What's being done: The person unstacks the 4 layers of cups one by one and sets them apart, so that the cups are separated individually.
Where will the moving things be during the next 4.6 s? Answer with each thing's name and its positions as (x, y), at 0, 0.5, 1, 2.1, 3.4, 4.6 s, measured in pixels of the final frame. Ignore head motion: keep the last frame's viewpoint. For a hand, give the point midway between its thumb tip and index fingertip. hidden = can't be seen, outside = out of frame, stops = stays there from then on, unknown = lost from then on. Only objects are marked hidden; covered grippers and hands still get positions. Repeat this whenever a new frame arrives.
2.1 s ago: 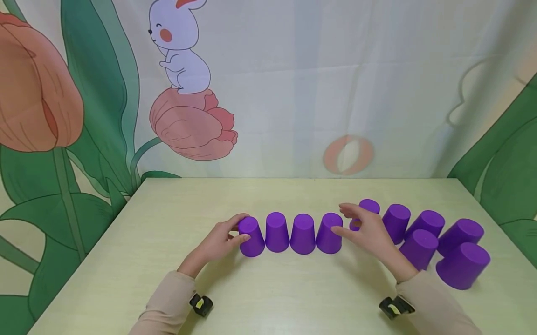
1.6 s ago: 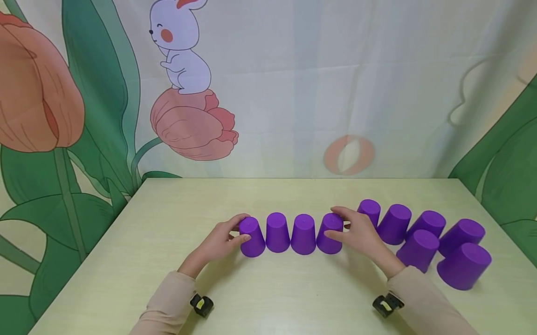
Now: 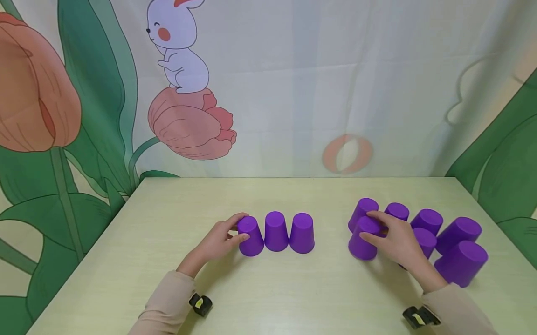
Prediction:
purple plastic cup: (364, 238) (376, 240) (379, 240) stops
purple plastic cup: (302, 233) (302, 233) (302, 233) (302, 233) (317, 236) (357, 254)
right hand: (357, 219) (366, 219) (372, 218) (318, 215) (312, 218) (346, 230)

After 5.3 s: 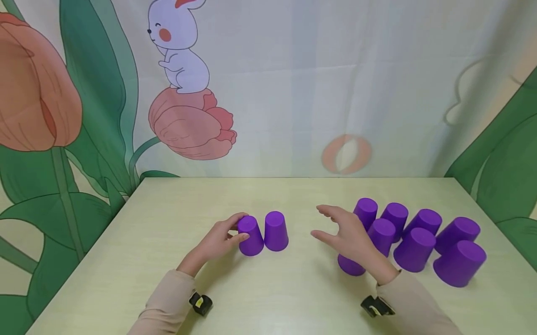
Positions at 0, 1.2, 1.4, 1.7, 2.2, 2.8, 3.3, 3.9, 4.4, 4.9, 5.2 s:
purple plastic cup: (276, 231) (276, 231) (276, 231) (278, 230) (287, 232) (309, 235) (334, 238) (362, 243) (387, 249) (402, 256) (410, 264)
right hand: (312, 216) (272, 216) (272, 216) (276, 216) (286, 217) (307, 220) (331, 222) (359, 227) (384, 233) (399, 239) (403, 243)

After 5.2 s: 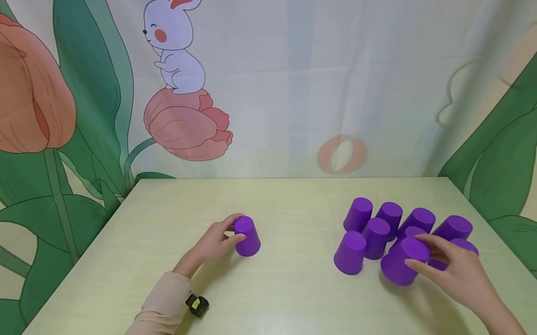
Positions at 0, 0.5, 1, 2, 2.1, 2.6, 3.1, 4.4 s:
purple plastic cup: (404, 262) (404, 271) stops
purple plastic cup: (247, 236) (247, 236) (248, 236) (261, 232) (263, 230) (276, 225) (289, 221) (324, 222)
left hand: (248, 222) (248, 222) (249, 221) (260, 216) (262, 216) (274, 211) (286, 207) (322, 208)
right hand: (398, 241) (396, 249) (396, 254) stops

